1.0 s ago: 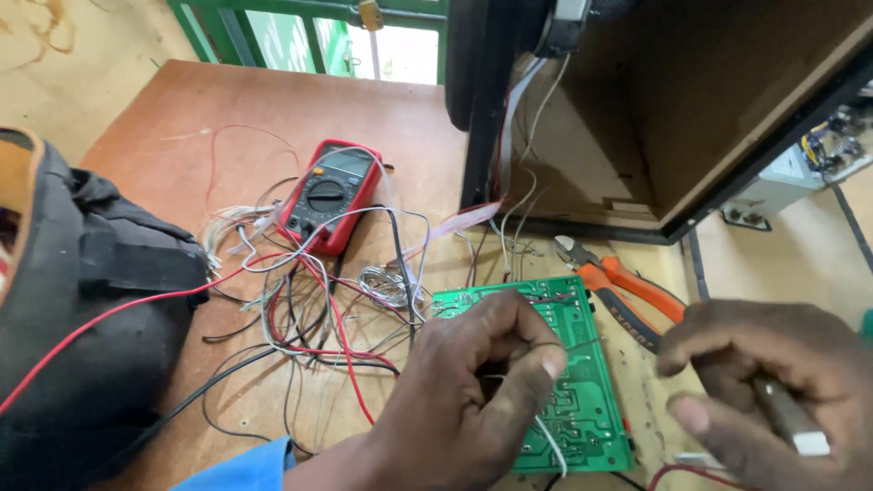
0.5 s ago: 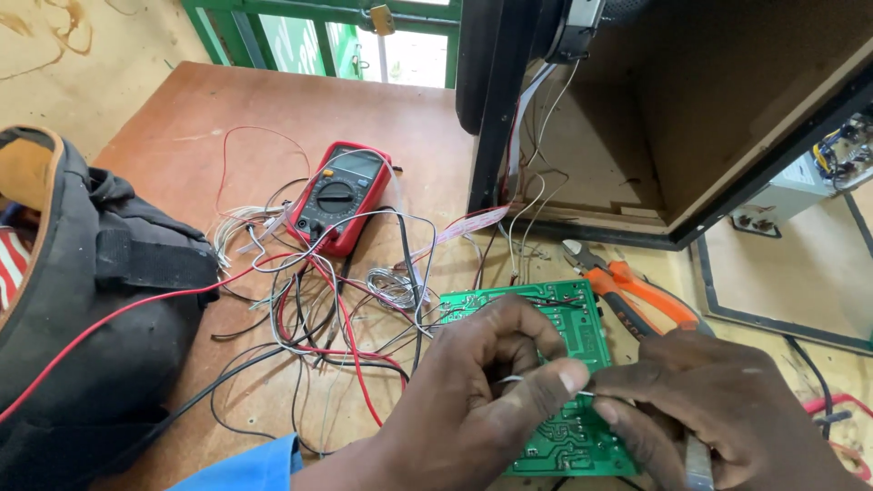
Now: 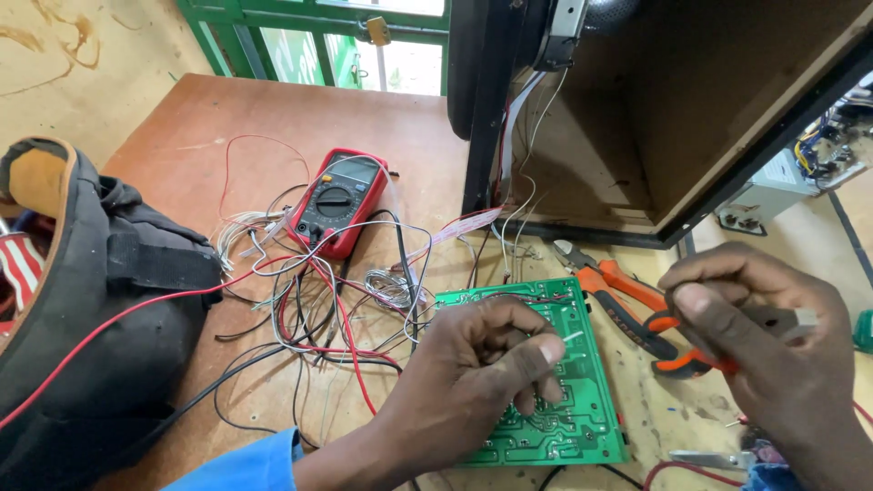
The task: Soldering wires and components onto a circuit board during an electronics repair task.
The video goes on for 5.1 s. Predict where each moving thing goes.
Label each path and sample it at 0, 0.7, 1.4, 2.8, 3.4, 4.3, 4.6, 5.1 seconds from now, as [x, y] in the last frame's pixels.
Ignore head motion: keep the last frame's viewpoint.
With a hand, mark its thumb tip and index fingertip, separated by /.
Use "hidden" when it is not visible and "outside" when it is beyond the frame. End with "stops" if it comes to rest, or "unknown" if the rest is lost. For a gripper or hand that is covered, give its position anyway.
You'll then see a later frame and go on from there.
orange-handled combination pliers: [723, 338] [674, 297] [650, 298] [633, 313] [645, 421] [618, 359] [619, 335] [620, 297]
thin white wire: [567, 338] [544, 302] [587, 277] [584, 284] [610, 380] [664, 457] [554, 352] [545, 353]
left hand: [558, 344]/[556, 361] [535, 313]/[535, 319] [582, 287]/[585, 294] [579, 287]/[579, 306] [595, 381]/[590, 404] [638, 458]/[615, 460] [533, 355]/[523, 379] [529, 358]/[520, 377]
right hand: [684, 293]/[665, 289] [629, 314]/[653, 262] [631, 318]/[622, 362] [608, 328]/[621, 344] [653, 414]/[617, 408] [650, 466]/[704, 462] [752, 345]/[759, 323] [607, 335]/[604, 313]

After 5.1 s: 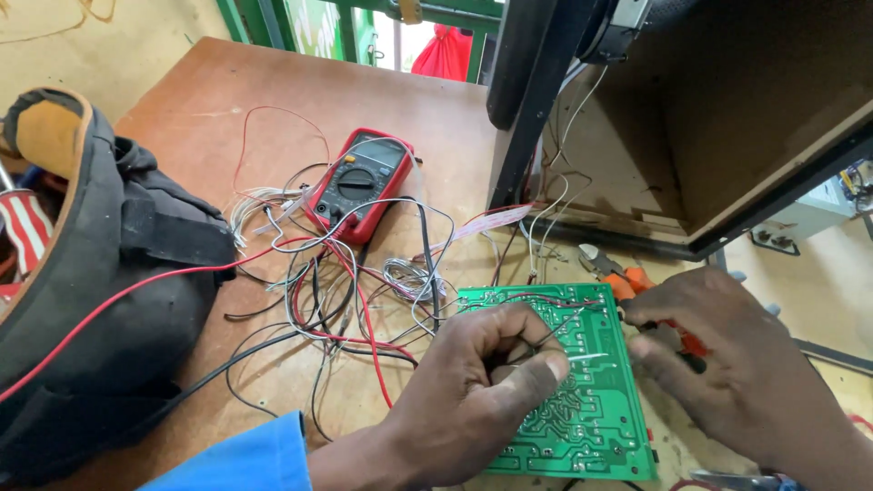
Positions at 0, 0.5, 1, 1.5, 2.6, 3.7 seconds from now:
thin white wire: [578, 357] [597, 357] [592, 349] [589, 355] [580, 363] [583, 365]
left hand: [561, 361]/[549, 381] [579, 361]/[565, 377] [576, 349]/[564, 364] [570, 338]/[569, 344] [566, 336]/[559, 340] [566, 346]/[566, 349]
right hand: [632, 343]/[628, 319] [611, 360]/[604, 362] [607, 355]/[601, 353] [618, 356]/[613, 360] [611, 375]/[601, 367] [594, 390]/[595, 360]

